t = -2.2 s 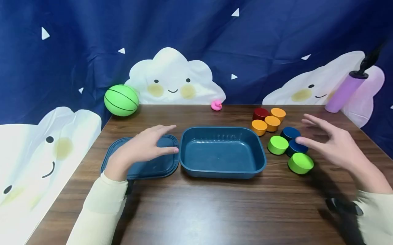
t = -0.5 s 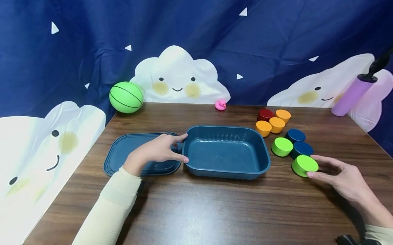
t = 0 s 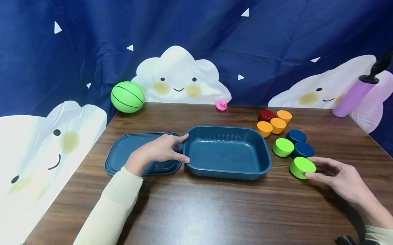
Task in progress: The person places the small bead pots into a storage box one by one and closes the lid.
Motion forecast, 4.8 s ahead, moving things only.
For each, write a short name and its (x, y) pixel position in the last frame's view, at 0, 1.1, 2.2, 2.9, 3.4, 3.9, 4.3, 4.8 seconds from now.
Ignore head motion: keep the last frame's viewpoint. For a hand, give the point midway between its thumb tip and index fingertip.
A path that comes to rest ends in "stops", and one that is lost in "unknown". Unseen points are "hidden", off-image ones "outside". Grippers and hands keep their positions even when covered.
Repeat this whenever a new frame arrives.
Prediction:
green bead pot: (302, 167) (293, 161) (222, 149) (207, 150) (205, 148) (203, 146) (200, 145) (197, 144)
right hand: (311, 166) (302, 158) (228, 146) (213, 147) (213, 146) (213, 145) (210, 145) (209, 145)

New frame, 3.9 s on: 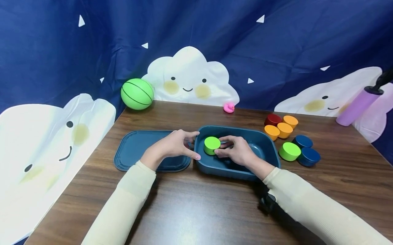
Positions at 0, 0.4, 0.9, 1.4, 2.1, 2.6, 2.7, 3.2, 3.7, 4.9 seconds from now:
right hand: (221, 145) (219, 145) (218, 145) (217, 145) (231, 136) (283, 135) (289, 135) (313, 133) (318, 141) (315, 151)

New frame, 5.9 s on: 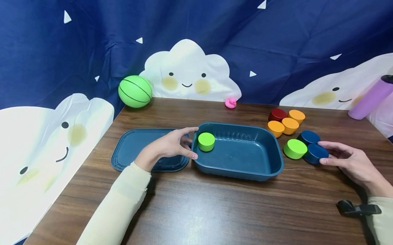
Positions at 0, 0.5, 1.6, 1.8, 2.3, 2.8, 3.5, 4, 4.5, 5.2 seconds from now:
blue bead pot: (316, 154) (316, 154) (314, 151) (311, 150) (298, 146) (288, 145) (276, 143) (263, 138) (247, 139) (233, 143)
right hand: (322, 151) (323, 150) (322, 144) (319, 144) (308, 140) (298, 139) (287, 138) (274, 132) (259, 132) (245, 135)

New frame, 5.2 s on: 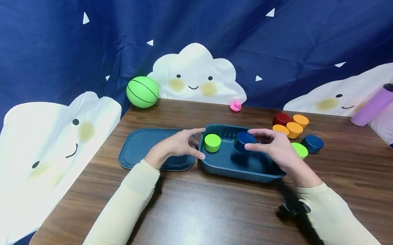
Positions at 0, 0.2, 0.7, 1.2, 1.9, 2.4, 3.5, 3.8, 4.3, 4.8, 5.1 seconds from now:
blue bead pot: (244, 142) (242, 142) (236, 142) (233, 142) (232, 144) stops
right hand: (252, 137) (248, 137) (242, 136) (238, 137) (236, 140) (236, 142) (238, 143) (238, 143) (250, 134) (279, 130) (294, 127)

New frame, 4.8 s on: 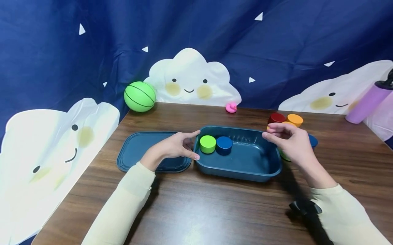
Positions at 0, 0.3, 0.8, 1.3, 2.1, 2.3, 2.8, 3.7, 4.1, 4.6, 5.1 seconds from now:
blue bead pot: (313, 142) (313, 142) (313, 142) (313, 142) (313, 142) (313, 142) (306, 143) (307, 142) (309, 140) (306, 133) (296, 131)
right hand: (270, 129) (284, 126) (299, 122) (305, 124) (311, 130) (312, 133) (312, 136) (313, 135) (316, 132) (312, 127) (302, 125)

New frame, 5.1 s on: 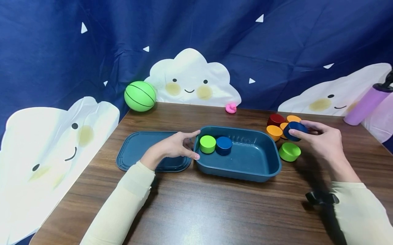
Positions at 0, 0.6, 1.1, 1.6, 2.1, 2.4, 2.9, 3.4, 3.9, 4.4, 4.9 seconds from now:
blue bead pot: (295, 131) (282, 133) (274, 135) (262, 138) (250, 137) (248, 137) (244, 141) (243, 142) stops
right hand: (301, 126) (286, 128) (278, 130) (265, 133) (253, 132) (250, 133) (246, 136) (245, 139) (244, 142) stops

